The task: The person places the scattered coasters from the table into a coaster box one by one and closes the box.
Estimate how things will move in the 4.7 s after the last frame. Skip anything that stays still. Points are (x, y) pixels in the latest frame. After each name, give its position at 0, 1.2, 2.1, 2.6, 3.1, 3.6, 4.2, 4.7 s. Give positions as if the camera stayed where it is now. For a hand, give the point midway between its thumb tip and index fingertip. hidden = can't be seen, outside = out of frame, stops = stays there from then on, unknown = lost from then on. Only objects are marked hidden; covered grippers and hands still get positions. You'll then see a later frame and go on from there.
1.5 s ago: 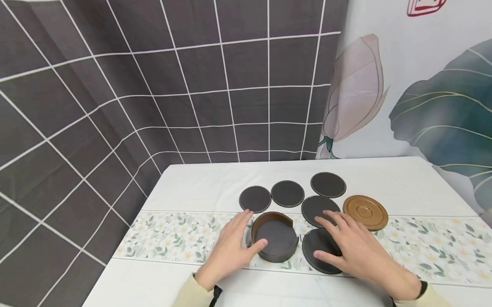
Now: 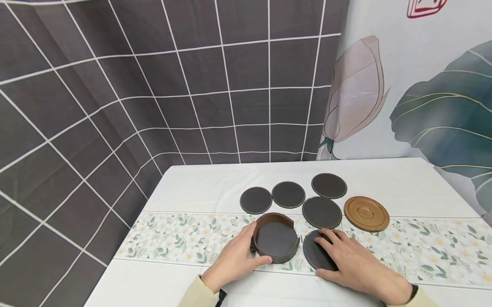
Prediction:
dark round coaster: (323, 251) (320, 244) (308, 234) (297, 230) (289, 228) (283, 226) (276, 227) (275, 228)
right hand: (318, 257) (318, 248) (305, 238) (295, 236) (286, 232) (279, 231) (273, 232) (272, 234)

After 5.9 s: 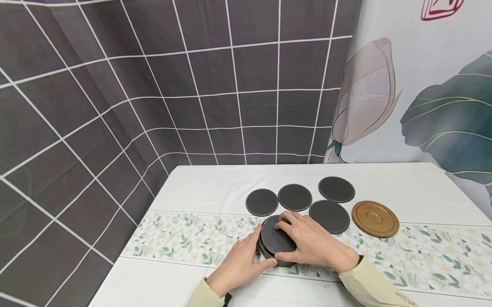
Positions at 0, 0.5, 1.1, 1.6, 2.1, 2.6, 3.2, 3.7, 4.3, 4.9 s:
right hand: (278, 243) (281, 246) (280, 246) (280, 247) (280, 248) (280, 248) (283, 242) (292, 228) (309, 208) (318, 209)

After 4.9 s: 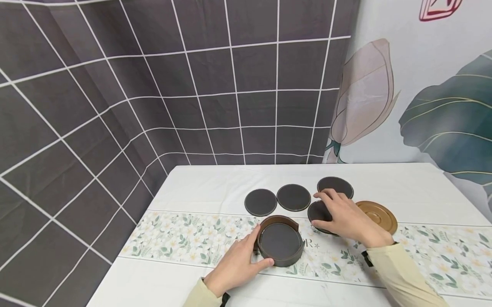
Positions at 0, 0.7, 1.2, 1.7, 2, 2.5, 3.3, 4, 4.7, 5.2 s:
dark round coaster: (327, 217) (327, 216) (327, 216) (327, 216) (327, 217) (327, 217) (327, 216) (327, 216) (324, 211) (319, 207)
right hand: (317, 209) (321, 215) (322, 221) (321, 221) (321, 221) (321, 221) (321, 221) (321, 221) (320, 215) (317, 212)

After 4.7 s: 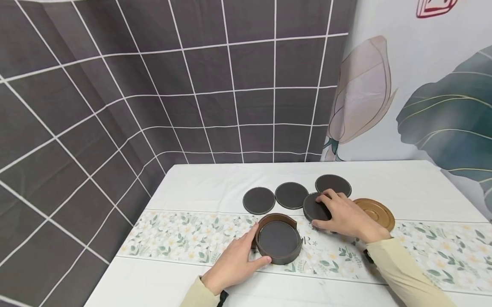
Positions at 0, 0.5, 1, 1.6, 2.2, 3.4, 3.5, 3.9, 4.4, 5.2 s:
dark round coaster: (322, 209) (317, 205) (309, 206) (298, 208) (289, 217) (281, 227) (281, 227) (279, 230) stops
right hand: (318, 213) (315, 210) (308, 211) (298, 215) (288, 224) (280, 236) (280, 237) (279, 240) stops

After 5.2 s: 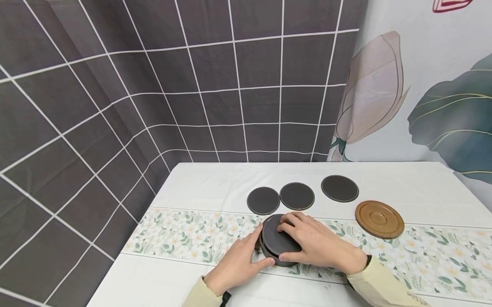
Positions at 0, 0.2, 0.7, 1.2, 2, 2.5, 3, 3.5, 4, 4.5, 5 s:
right hand: (281, 245) (281, 245) (282, 246) (282, 247) (293, 218) (306, 194) (316, 184) (323, 186) (330, 189) stops

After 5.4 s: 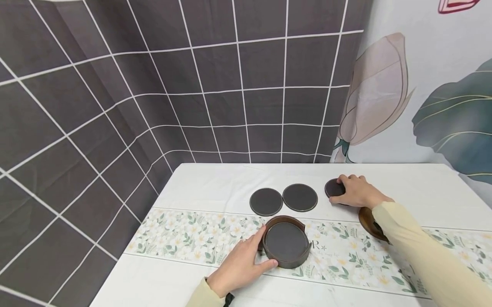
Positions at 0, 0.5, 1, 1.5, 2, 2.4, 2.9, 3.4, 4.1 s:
dark round coaster: (343, 190) (339, 188) (336, 187) (331, 189) (326, 193) (322, 195) (318, 198) (315, 203) (310, 208)
right hand: (338, 192) (335, 188) (332, 187) (327, 191) (322, 196) (318, 200) (315, 202) (312, 207) (307, 214)

